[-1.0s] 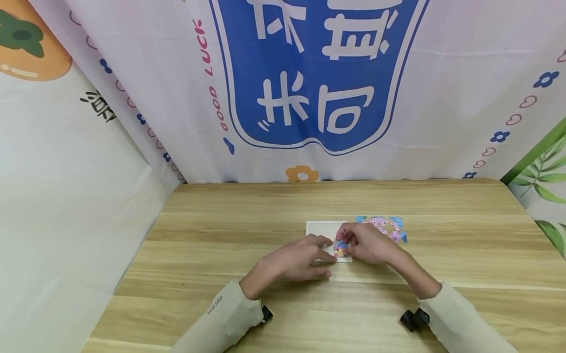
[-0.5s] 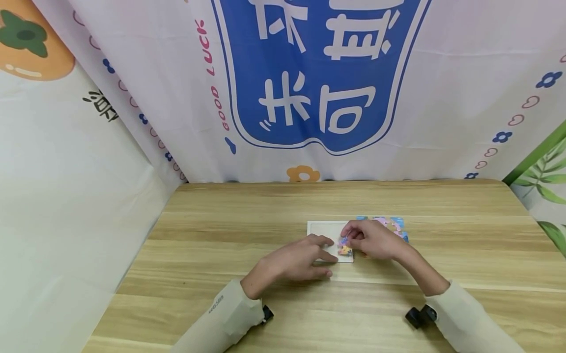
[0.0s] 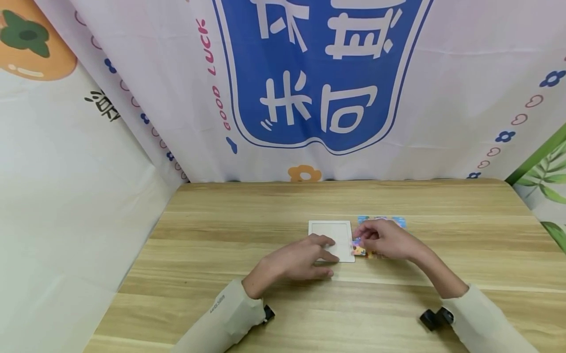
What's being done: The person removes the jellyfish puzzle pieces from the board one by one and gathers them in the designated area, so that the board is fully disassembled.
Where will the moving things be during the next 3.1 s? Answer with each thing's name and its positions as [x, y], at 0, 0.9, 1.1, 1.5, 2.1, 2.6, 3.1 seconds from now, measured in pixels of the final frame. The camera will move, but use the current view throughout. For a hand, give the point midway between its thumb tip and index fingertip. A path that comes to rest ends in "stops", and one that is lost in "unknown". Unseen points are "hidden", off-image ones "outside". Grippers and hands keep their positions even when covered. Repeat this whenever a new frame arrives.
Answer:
blue and orange jellyfish puzzle corner piece: [359, 248] [385, 250] [389, 249] [400, 251] [410, 254] stops
right hand: [348, 240] [373, 242] [379, 242] [388, 243] [398, 246] [396, 247] [398, 251]

